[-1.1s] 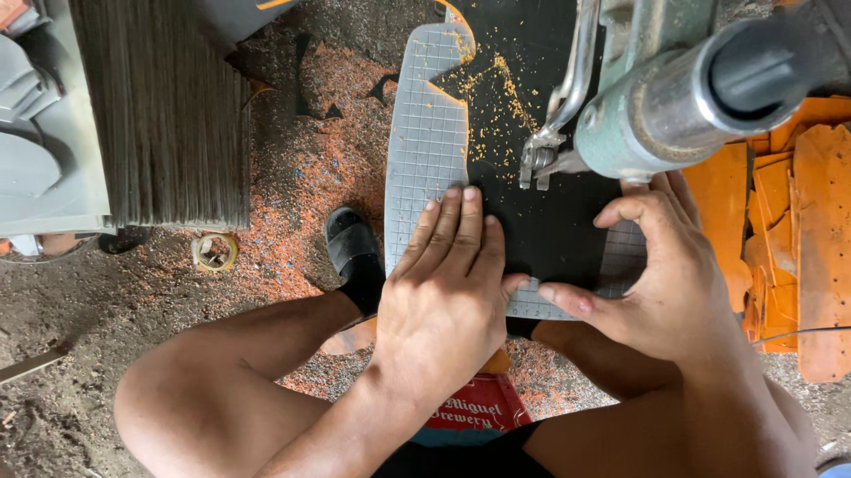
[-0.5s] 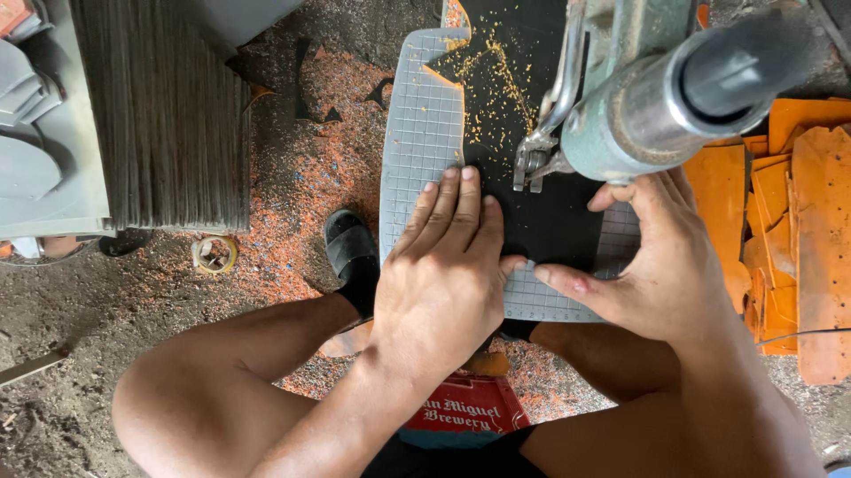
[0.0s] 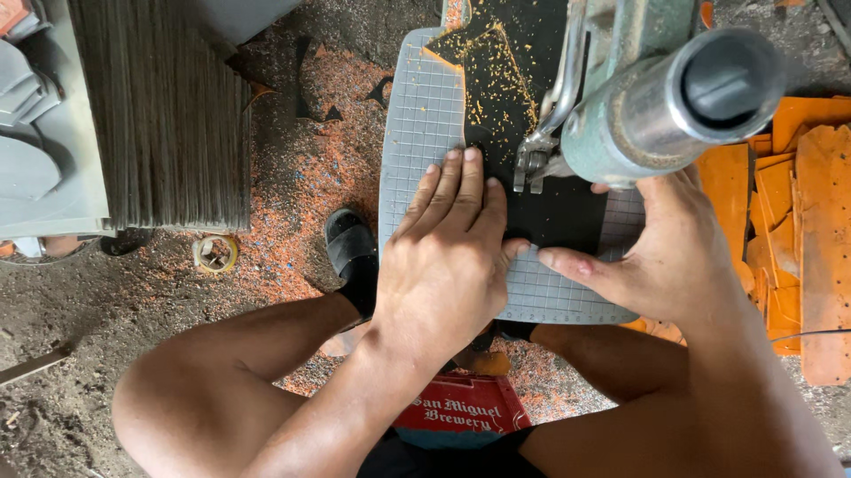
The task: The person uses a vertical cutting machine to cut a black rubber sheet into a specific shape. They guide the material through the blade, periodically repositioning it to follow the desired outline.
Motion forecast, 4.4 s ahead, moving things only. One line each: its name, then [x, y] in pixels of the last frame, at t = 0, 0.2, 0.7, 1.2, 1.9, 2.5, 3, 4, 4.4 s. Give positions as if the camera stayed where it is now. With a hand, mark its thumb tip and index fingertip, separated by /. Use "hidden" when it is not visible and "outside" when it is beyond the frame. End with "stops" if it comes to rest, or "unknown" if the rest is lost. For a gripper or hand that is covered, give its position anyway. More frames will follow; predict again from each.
large black rubber sheet: [521, 80] [521, 76] [525, 55] [524, 51] [515, 54] [482, 45] [444, 42] [360, 69] [337, 68]
left hand: [518, 243]/[491, 181] [520, 240]/[491, 176] [538, 223]/[501, 166] [446, 211]/[460, 107] [471, 203]/[464, 97] [478, 202]/[443, 103] [487, 200]/[433, 105] [502, 200]/[417, 145] [503, 195]/[418, 151]
right hand: [548, 258]/[594, 165] [550, 252]/[592, 154] [567, 232]/[586, 159] [561, 232]/[607, 176] [563, 203]/[602, 154] [577, 168]/[609, 136] [606, 139]/[612, 94] [599, 65]/[604, 30] [585, 45]/[582, 16]

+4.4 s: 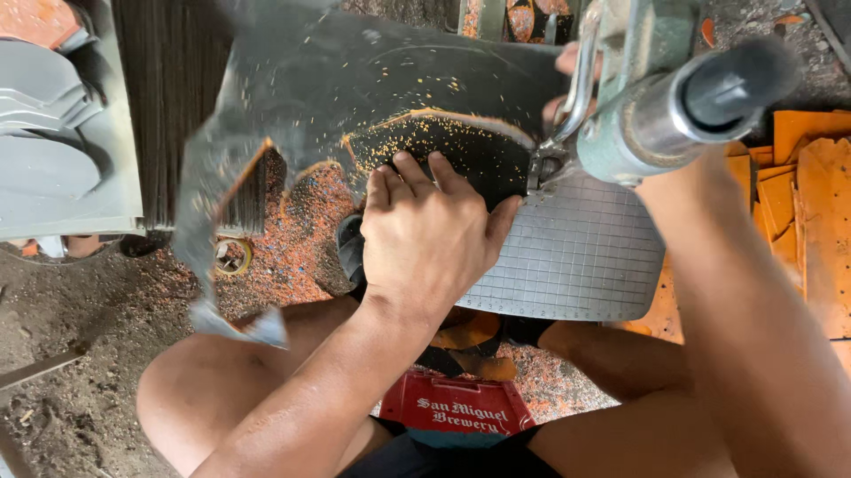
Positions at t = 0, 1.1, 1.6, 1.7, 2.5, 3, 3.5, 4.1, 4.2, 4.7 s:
large black rubber sheet: [359, 86] [340, 78] [311, 115] [305, 111] [278, 128] [381, 59] [538, 44] [570, 131] [568, 131] [569, 115]
curved black rubber cutout: [445, 149] [444, 153] [444, 153] [432, 148] [461, 305] [480, 361] [480, 361] [480, 361] [480, 361] hidden
left hand: [510, 203]/[431, 161] [322, 147]/[237, 64] [227, 194]/[227, 212] [227, 197]/[229, 216] [204, 228]/[212, 243] [308, 89]/[302, 108] [524, 235]/[514, 215] [497, 281]/[484, 272] [497, 281]/[481, 267] [534, 357]/[502, 280]
right hand: [585, 67]/[583, 42] [540, 71]/[531, 72] [455, 288]/[466, 253] [413, 231]/[442, 164] [456, 346]/[411, 311] [617, 308]/[623, 297] [592, 199]/[606, 154] [567, 326]/[598, 202] [566, 319]/[598, 197] [554, 308]/[588, 188]

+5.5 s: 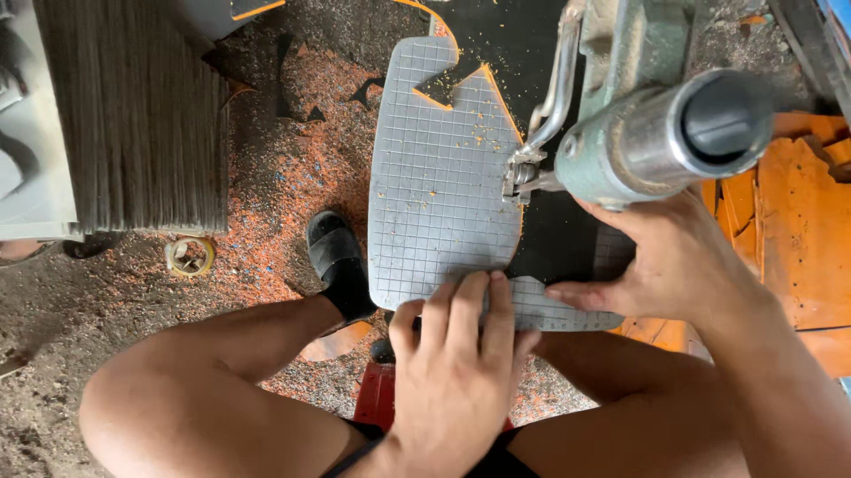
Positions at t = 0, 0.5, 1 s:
left hand: [529, 333]/[494, 273] [464, 323]/[470, 291] [463, 294]/[461, 283]
right hand: [553, 298]/[568, 185] [526, 315]/[552, 200] [506, 308]/[550, 201]

